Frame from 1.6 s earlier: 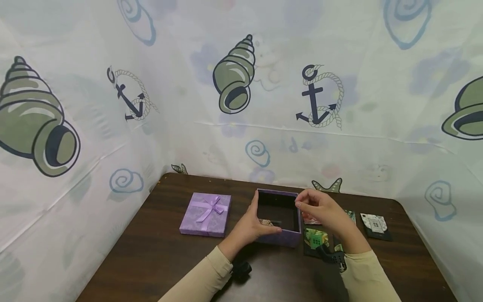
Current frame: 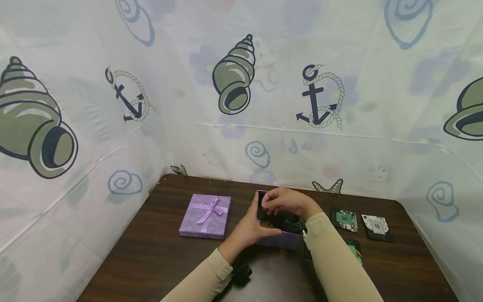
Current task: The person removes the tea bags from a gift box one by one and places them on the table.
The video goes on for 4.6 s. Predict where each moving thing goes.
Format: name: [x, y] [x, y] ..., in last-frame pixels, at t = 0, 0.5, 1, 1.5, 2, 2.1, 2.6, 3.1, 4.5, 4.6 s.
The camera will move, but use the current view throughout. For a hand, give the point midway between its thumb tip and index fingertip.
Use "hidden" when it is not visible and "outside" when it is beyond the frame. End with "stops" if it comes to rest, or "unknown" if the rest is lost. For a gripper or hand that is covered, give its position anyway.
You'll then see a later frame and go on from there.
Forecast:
beige and black tea bag: [268, 225] [268, 225] [268, 225] [268, 225] [269, 224] [269, 224] [269, 223] [269, 220] [284, 211] [288, 211]
right hand: [257, 208] [254, 209] [254, 213] [254, 216] [255, 219] [255, 219] [254, 217] [256, 213] [280, 202] [284, 201]

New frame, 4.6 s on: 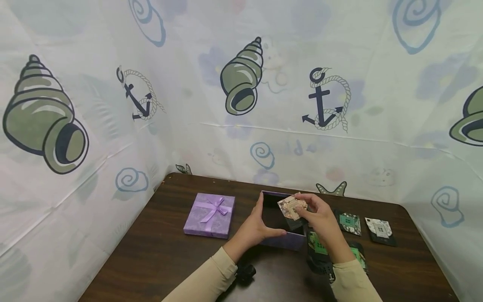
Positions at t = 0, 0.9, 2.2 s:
beige and black tea bag: [293, 211] [341, 228] [386, 266]
right hand: [289, 202] [337, 218] [382, 254]

